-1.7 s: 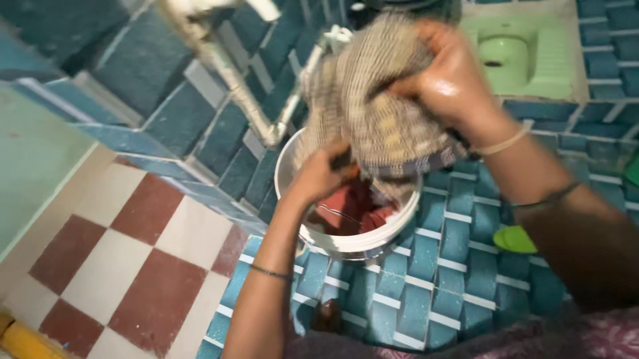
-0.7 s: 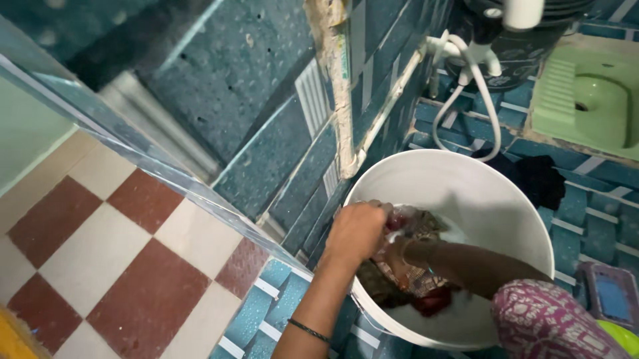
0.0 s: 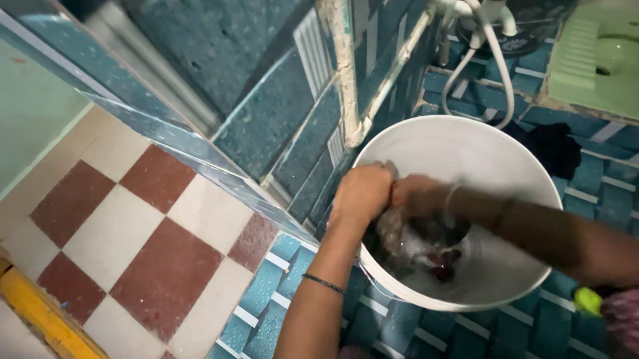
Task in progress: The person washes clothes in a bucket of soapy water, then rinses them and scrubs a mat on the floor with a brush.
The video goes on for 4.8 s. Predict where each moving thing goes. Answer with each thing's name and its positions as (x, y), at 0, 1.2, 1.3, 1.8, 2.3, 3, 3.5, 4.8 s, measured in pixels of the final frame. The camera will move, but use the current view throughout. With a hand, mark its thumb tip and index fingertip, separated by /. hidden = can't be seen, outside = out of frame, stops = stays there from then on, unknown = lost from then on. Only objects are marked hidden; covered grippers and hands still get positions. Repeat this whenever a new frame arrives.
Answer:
brown checked cloth: (404, 231) (401, 234) (403, 234) (404, 222) (413, 239) (414, 262) stops
maroon garment: (442, 264) (442, 264) (442, 264) hidden hidden (424, 221) (502, 168) (446, 195)
left hand: (389, 179)/(386, 172) (384, 183)/(385, 176) (382, 181)/(384, 176) (378, 176)/(379, 175) (375, 177)/(375, 177) (386, 177)/(387, 175) (419, 141)/(433, 162) (408, 102)/(417, 104)
right hand: (411, 213)/(398, 210) (393, 188)/(386, 178) (404, 194)/(394, 184) (416, 249)/(414, 244) (425, 202)/(429, 203) (418, 214)/(419, 210) (512, 81)/(518, 49) (472, 168)/(462, 154)

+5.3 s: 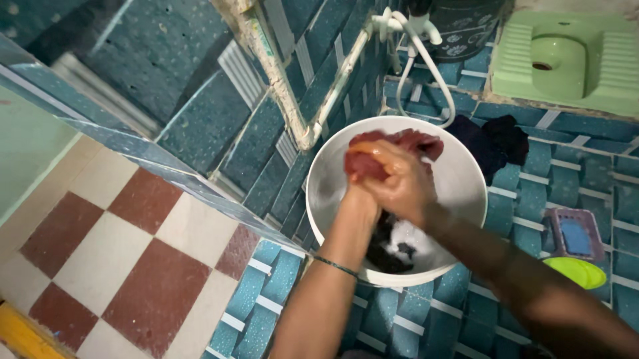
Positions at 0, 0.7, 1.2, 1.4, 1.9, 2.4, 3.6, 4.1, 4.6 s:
maroon garment: (394, 160) (391, 201) (386, 209) (386, 209) (366, 216) (391, 218) (384, 234) (399, 147) (427, 142)
left hand: (366, 127)/(397, 136) (377, 153)/(369, 148) (353, 187)/(356, 175) (343, 192)/(348, 183) (339, 190)/(345, 186) (348, 189)/(351, 174) (350, 184)/(351, 181) (369, 139)/(359, 146) (384, 122)/(405, 119)
right hand: (367, 148)/(369, 142) (420, 191)/(404, 167) (380, 253)/(361, 241) (385, 252)/(375, 246) (368, 202)/(357, 188) (378, 254)/(364, 246) (369, 237)/(356, 230) (431, 124)/(407, 100) (463, 93)/(437, 94)

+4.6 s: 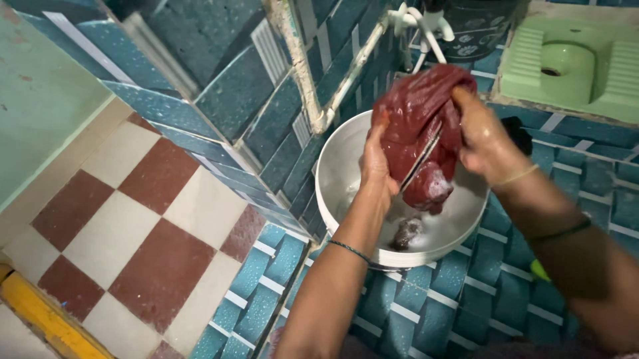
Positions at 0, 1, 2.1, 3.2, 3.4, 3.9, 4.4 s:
brown checked cloth: (406, 232) (406, 232) hidden (374, 219) (382, 237) (390, 148) (392, 216)
maroon garment: (421, 135) (409, 147) outside stops
left hand: (382, 111)/(403, 112) (390, 110)/(388, 106) (575, 157)/(557, 145) (358, 155)/(369, 148) (360, 153)/(371, 146) (342, 129)/(350, 124) (360, 149)/(365, 137)
right hand: (457, 90)/(433, 90) (431, 112)/(400, 112) outside (372, 230)/(366, 225) (378, 229)/(372, 223) (404, 126)/(393, 109) (389, 241)/(383, 236)

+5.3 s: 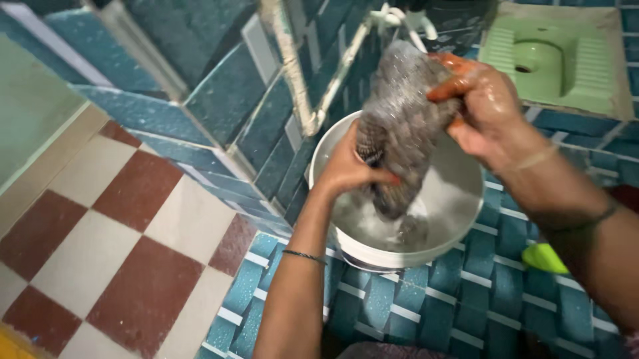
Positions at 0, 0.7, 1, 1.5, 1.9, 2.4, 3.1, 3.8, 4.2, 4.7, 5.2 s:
brown checked cloth: (401, 125) outside (580, 187) (528, 228) (537, 225) (543, 229) (545, 232) (505, 238) (589, 189) (517, 215) (519, 216)
maroon garment: (624, 197) (624, 197) (624, 197) (624, 197) (624, 197) outside outside outside stops
purple soap dish: (557, 233) (557, 233) (561, 237) (570, 243) (577, 248) outside outside outside outside outside outside
left hand: (396, 187)/(375, 116) outside (579, 181)/(569, 153) (522, 243)/(522, 227) (509, 271)/(512, 239) (493, 273)/(489, 240) (486, 267)/(485, 239) (456, 255)/(451, 240) (481, 204)/(478, 201) (439, 246)/(440, 234) (469, 264)/(456, 238)
right hand: (435, 92)/(417, 64) (614, 141)/(572, 144) (541, 201)/(525, 195) (531, 248)/(553, 228) (545, 272)/(572, 249) (620, 254)/(624, 243) outside (501, 233)/(495, 232) outside (632, 317)/(616, 297) (638, 316)/(632, 303)

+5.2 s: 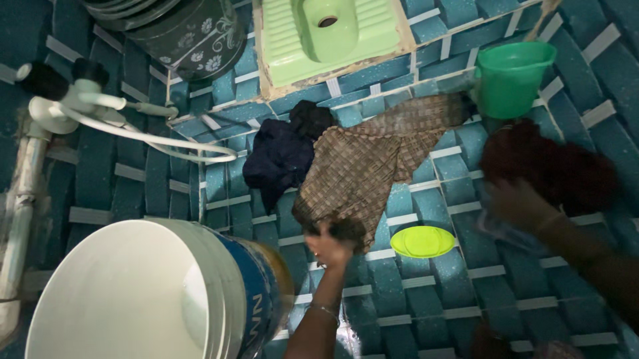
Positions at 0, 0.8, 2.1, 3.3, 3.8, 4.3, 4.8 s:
brown checked cloth: (361, 172) (344, 180) (357, 176) (368, 125) (393, 156) stops
blue soap bar: (504, 228) (504, 228) (504, 228) hidden hidden hidden (428, 173)
left hand: (351, 240)/(328, 222) (189, 110)/(212, 83) (341, 241)/(336, 230) (261, 163)/(248, 132) (338, 241)/(338, 227) (346, 258)/(348, 235) (347, 258)/(347, 246)
right hand: (491, 209)/(484, 198) (300, 236)/(256, 204) (403, 240)/(400, 226) (478, 59)/(485, 32) (498, 226)/(492, 211) (506, 234)/(501, 220) (430, 160)/(423, 157)

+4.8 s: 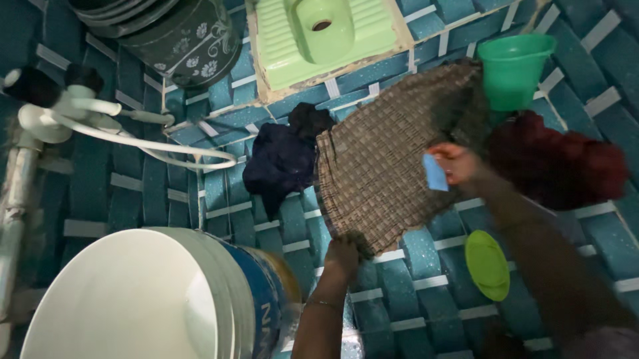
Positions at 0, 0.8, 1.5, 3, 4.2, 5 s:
brown checked cloth: (394, 160) (400, 163) (398, 179) (394, 185) (387, 191) (379, 189)
blue soap bar: (435, 172) (390, 189) (363, 173) (416, 163) (459, 170) (411, 127)
left hand: (353, 265)/(353, 252) (362, 269)/(360, 258) (340, 253)/(333, 233) (347, 257)/(337, 230) (363, 246)/(349, 216) (354, 243)/(362, 211)
right hand: (434, 160)/(426, 158) (360, 214)/(356, 206) (365, 195)/(365, 173) (405, 179)/(407, 171) (408, 178)/(408, 162) (403, 142)/(407, 121)

